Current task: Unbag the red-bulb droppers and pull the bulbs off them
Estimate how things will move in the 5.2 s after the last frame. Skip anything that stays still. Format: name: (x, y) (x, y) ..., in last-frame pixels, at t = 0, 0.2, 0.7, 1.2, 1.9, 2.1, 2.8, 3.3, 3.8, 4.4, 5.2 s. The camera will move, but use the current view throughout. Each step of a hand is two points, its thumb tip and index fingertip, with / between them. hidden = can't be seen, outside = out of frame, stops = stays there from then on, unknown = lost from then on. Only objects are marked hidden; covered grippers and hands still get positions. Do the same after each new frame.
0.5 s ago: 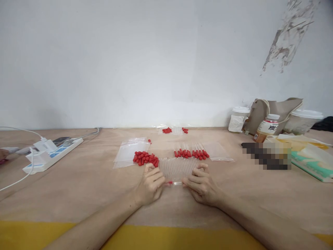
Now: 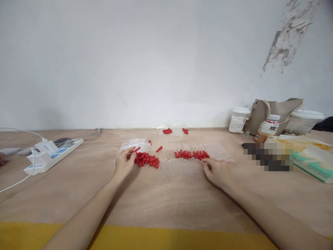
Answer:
red rubber bulb: (145, 157) (138, 149) (136, 154) hidden hidden hidden hidden hidden hidden hidden hidden
clear glass dropper tube: (200, 161) (198, 166) (198, 170) hidden hidden hidden hidden hidden hidden hidden hidden
red rubber bulb: hidden hidden (176, 154) (176, 154) (179, 152) (178, 150) (172, 176) (174, 186) (172, 183) (131, 154) hidden
clear glass dropper tube: hidden hidden (176, 146) (176, 146) hidden hidden (183, 177) (183, 185) (183, 183) (204, 161) (202, 170)
right hand: (205, 163)/(202, 163) (203, 165)/(201, 165) (199, 166)/(198, 165) (204, 161)/(200, 161) (201, 165)/(199, 163) (201, 163)/(199, 162) (186, 178)/(180, 175) (188, 184)/(185, 186) (196, 178)/(193, 180) (210, 163)/(207, 163) (205, 165)/(199, 164)

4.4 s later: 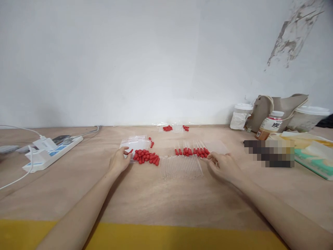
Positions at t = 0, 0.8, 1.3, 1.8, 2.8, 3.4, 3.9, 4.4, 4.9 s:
clear glass dropper tube: (205, 159) (203, 167) hidden hidden hidden hidden hidden hidden hidden
red rubber bulb: (177, 152) (177, 152) (177, 151) (164, 170) (173, 181) (151, 155) (133, 147) (131, 154) hidden
clear glass dropper tube: (176, 144) (176, 144) (178, 156) (180, 170) (183, 181) (199, 154) (195, 162) (195, 168) hidden
left hand: (131, 153)/(129, 148) (163, 150)/(162, 152) (180, 143)/(177, 141) (170, 170)/(166, 168) (175, 182)/(172, 180) (148, 158)/(151, 153) (133, 148)/(130, 145) (132, 150)/(132, 151) (163, 150)/(162, 152)
right hand: (211, 160)/(208, 160) (205, 162)/(199, 161) (206, 158)/(203, 159) (193, 169)/(192, 157) (188, 180)/(188, 183) (204, 159)/(201, 157) (198, 160)/(195, 160) (192, 167)/(193, 161) (202, 155)/(201, 157)

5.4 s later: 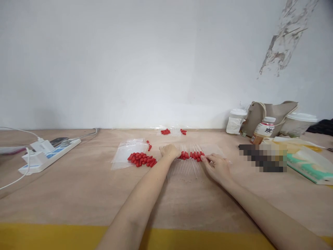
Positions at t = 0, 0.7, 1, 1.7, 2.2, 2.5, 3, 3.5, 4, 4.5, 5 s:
red rubber bulb: (172, 162) (164, 176) (168, 177) (155, 176) (129, 147) (131, 152) (128, 156) hidden hidden hidden hidden
clear glass dropper tube: (177, 158) (177, 177) (177, 178) (191, 174) (190, 161) (189, 166) (188, 172) hidden hidden hidden hidden
red rubber bulb: hidden hidden hidden hidden hidden hidden (181, 156) (181, 156) (181, 153) (172, 155) (168, 175)
clear glass dropper tube: hidden hidden hidden hidden hidden hidden hidden hidden hidden (180, 148) (179, 175)
right hand: (203, 157)/(202, 161) (180, 180)/(177, 171) (181, 179)/(177, 178) (192, 173)/(191, 177) (193, 162)/(189, 162) (190, 165)/(188, 163) (186, 171)/(187, 164) (200, 157)/(199, 160) (202, 158)/(201, 161) (199, 160)/(198, 153) (181, 177)/(176, 171)

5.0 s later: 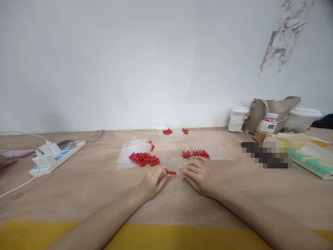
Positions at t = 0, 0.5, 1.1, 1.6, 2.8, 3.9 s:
red rubber bulb: (171, 173) (174, 176) (149, 155) (134, 151) hidden hidden
clear glass dropper tube: (182, 174) (182, 176) (190, 162) (190, 164) (190, 168) hidden
red rubber bulb: hidden hidden (184, 154) (184, 154) (184, 154) (170, 171)
clear glass dropper tube: hidden hidden hidden (183, 146) (183, 146) (182, 170)
left hand: (166, 176)/(167, 177) (175, 178)/(175, 176) (146, 156)/(149, 153) (134, 152)/(132, 150) (183, 158)/(180, 155) (167, 173)/(165, 172)
right hand: (184, 175)/(179, 170) (186, 175)/(181, 176) (195, 162)/(192, 161) (193, 163)/(190, 164) (207, 154)/(207, 155) (185, 176)/(181, 166)

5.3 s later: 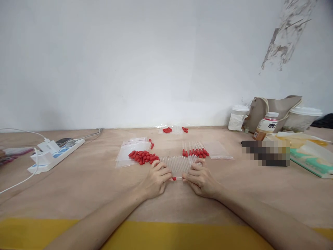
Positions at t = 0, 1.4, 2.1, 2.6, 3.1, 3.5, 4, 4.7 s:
red rubber bulb: (173, 178) (133, 152) hidden hidden hidden hidden hidden hidden
clear glass dropper tube: (182, 178) (187, 163) (187, 167) hidden hidden hidden hidden hidden
red rubber bulb: (184, 153) (184, 153) (184, 153) (186, 152) (168, 160) (171, 167) (174, 172) (175, 176)
clear glass dropper tube: hidden (183, 145) (183, 145) (182, 152) (181, 160) (182, 167) (182, 172) (183, 177)
left hand: (171, 177)/(172, 181) (136, 151)/(135, 152) (177, 155)/(174, 156) (184, 150)/(181, 149) (165, 161)/(165, 163) (169, 169)/(169, 170) (174, 172)/(175, 171) (164, 173)/(171, 179)
right hand: (186, 178)/(185, 181) (189, 163)/(186, 160) (197, 158)/(198, 155) (188, 180)/(187, 156) (189, 172)/(193, 150) (186, 170)/(182, 165) (185, 171)/(181, 172) (190, 175)/(189, 178)

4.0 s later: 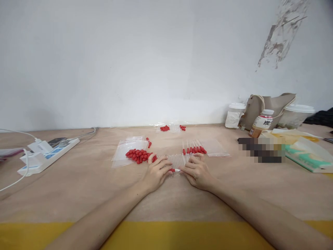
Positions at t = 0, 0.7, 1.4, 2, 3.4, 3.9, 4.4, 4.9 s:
red rubber bulb: (172, 170) (173, 175) (126, 144) (127, 152) hidden hidden hidden hidden
clear glass dropper tube: (180, 170) (181, 175) (188, 157) (185, 164) hidden hidden hidden hidden
red rubber bulb: hidden hidden (184, 151) (184, 151) (186, 150) (164, 161) (170, 170) (174, 177)
clear glass dropper tube: hidden hidden (183, 144) (183, 144) hidden (179, 156) (180, 169) (181, 177)
left hand: (172, 170)/(173, 170) (161, 172)/(169, 177) (125, 146)/(123, 142) (126, 147)/(127, 150) (188, 146)/(183, 150) (165, 162)/(163, 161) (170, 172)/(171, 168) (171, 176)/(171, 179)
right hand: (183, 170)/(179, 170) (188, 173)/(187, 176) (191, 157)/(188, 157) (181, 173)/(183, 161) (201, 150)/(200, 154) (193, 161)/(192, 149) (182, 170)/(177, 168) (186, 175)/(185, 178)

